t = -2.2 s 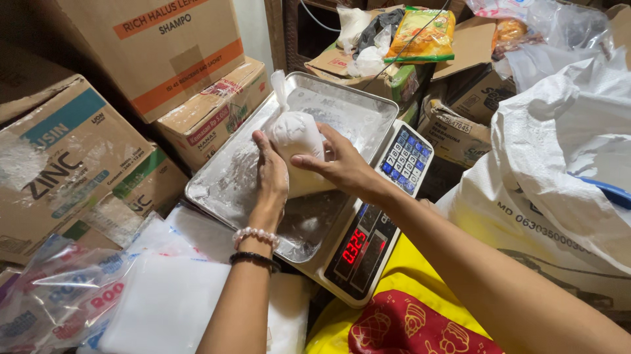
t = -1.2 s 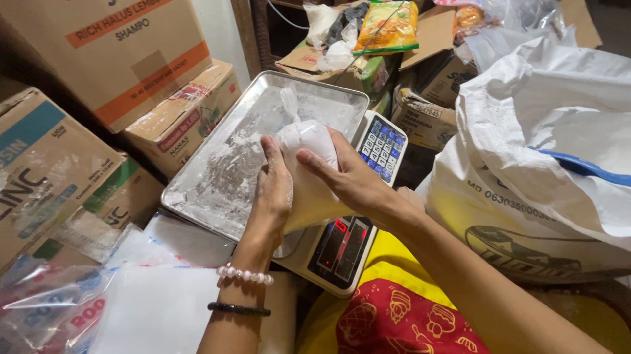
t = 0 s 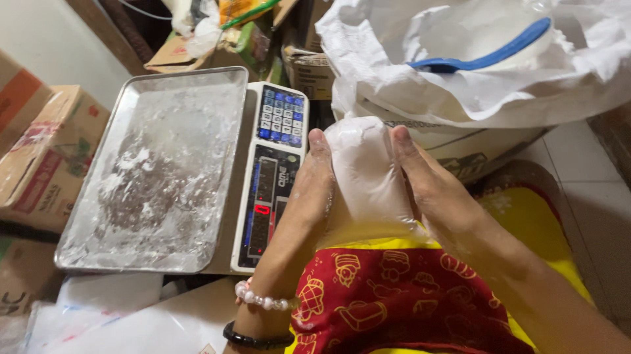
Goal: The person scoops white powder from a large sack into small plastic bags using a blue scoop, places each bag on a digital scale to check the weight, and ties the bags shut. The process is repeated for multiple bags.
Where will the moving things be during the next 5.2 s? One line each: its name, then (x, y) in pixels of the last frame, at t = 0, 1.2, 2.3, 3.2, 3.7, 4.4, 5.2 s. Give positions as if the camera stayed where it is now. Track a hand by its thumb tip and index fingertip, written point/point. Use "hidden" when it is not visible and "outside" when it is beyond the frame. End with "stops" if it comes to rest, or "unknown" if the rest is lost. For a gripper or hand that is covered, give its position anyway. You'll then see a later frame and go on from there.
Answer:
knotted bag of white powder: (365, 179) (565, 210) outside hidden hidden hidden hidden
left hand: (316, 136)/(347, 140) (547, 158)/(531, 170) (616, 157)/(625, 172) (620, 168)/(625, 174) (628, 144)/outside (536, 145)/(553, 141) (369, 163)/(381, 151)
right hand: (403, 129)/(366, 130) outside/(570, 191) outside outside outside (586, 159)/(567, 142) (404, 171)/(387, 151)

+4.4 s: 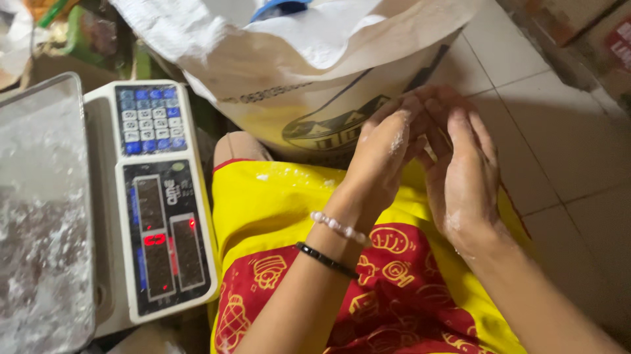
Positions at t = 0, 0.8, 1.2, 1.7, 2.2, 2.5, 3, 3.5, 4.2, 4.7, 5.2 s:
open clear plastic bag: hidden hidden hidden hidden hidden hidden outside outside outside outside (26, 284)
left hand: (412, 102)/(433, 91) (203, 191)/(221, 167) (47, 319)/(78, 285) outside outside outside outside outside outside outside (18, 269)/(49, 256)
right hand: (459, 110)/(441, 92) (240, 192)/(225, 168) (86, 320)/(60, 299) outside outside outside outside outside outside (20, 215)/(11, 189) (37, 302)/(20, 256)

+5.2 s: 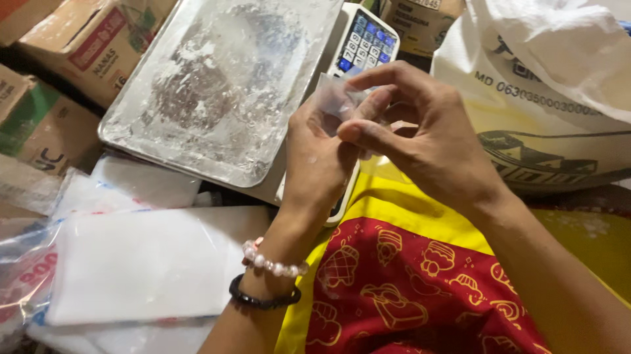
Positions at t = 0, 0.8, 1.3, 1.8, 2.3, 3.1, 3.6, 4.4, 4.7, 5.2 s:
open clear plastic bag: (347, 113) (443, 110) (449, 109) (518, 111) (529, 116) (547, 114) (550, 58) outside outside outside
left hand: (381, 98)/(377, 104) (429, 96)/(408, 117) (420, 103)/(429, 111) (478, 56)/(494, 72) (471, 81)/(507, 83) (502, 116)/(559, 76) (489, 45)/outside outside outside outside
right hand: (347, 133)/(346, 89) (485, 106)/(476, 89) (505, 112)/(487, 97) (560, 90)/(588, 94) (615, 91)/(588, 86) (537, 126)/(559, 103) outside outside outside outside

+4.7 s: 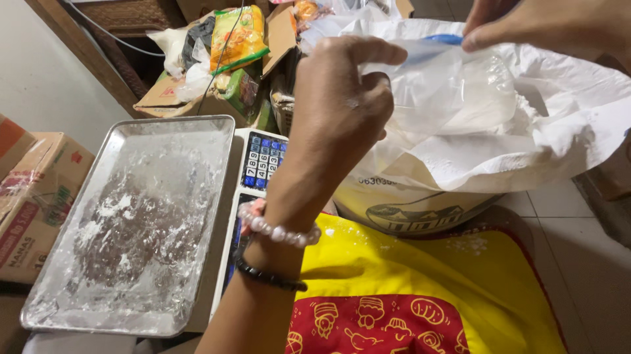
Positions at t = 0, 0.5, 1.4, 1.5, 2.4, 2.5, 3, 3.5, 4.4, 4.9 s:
open clear plastic bag: (419, 93) (434, 77) (442, 70) (442, 70) (465, 61) (463, 63) (448, 73) (440, 82) (435, 82) (433, 85)
blue plastic scoop: (439, 43) (451, 37) (480, 21) stops
clear plastic container: (473, 93) (473, 93) (497, 87) (490, 87) (505, 85) (500, 86) (519, 86) (582, 42) outside outside
left hand: (373, 77)/(402, 51) (405, 44)/(427, 17) (411, 44)/(424, 14) (410, 44)/(423, 15) (435, 36)/(458, 8) (431, 41)/(455, 12) (414, 51)/(435, 26) (416, 58)/(424, 37) (424, 57)/(424, 56) (447, 50)/(436, 54)
right hand: (461, 46)/(462, 41) (424, 31)/(419, 21) (442, 127)/(475, 57) (430, 121)/(474, 57) (438, 118)/(474, 76) (435, 114)/(482, 71) (483, 64)/(486, 60) (611, 35)/(587, 8) outside outside

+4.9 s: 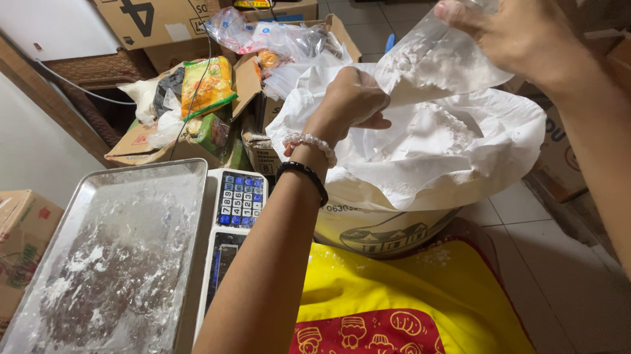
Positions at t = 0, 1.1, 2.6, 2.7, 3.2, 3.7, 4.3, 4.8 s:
open clear plastic bag: (375, 128) (384, 119) (360, 117) (359, 119) (360, 118) (356, 121) (359, 118) (355, 121)
clear plastic container: (444, 57) hidden (476, 44) (468, 71) (418, 124) (436, 123) (469, 55) (449, 47)
left hand: (382, 99)/(372, 104) (410, 61)/(408, 63) (369, 77)/(365, 79) (368, 78)/(364, 79) (365, 81)/(367, 75) (359, 84)/(360, 63) (363, 77)/(350, 79) (375, 71)/(356, 57)

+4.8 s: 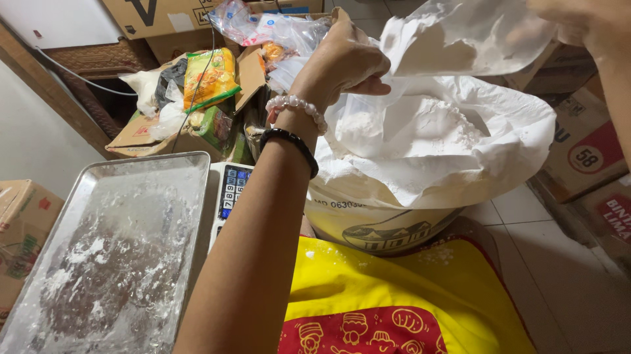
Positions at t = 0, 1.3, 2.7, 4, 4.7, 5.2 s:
clear plastic container: (463, 39) (416, 25) hidden (428, 130) (414, 119) (413, 124)
left hand: (387, 62)/(368, 48) (382, 64)/(367, 56) (362, 71)/(353, 70) (349, 67)/(348, 59) (363, 72)/(357, 73) (370, 72)/(358, 75)
right hand: outside/(483, 11) (436, 28)/(438, 13) unknown

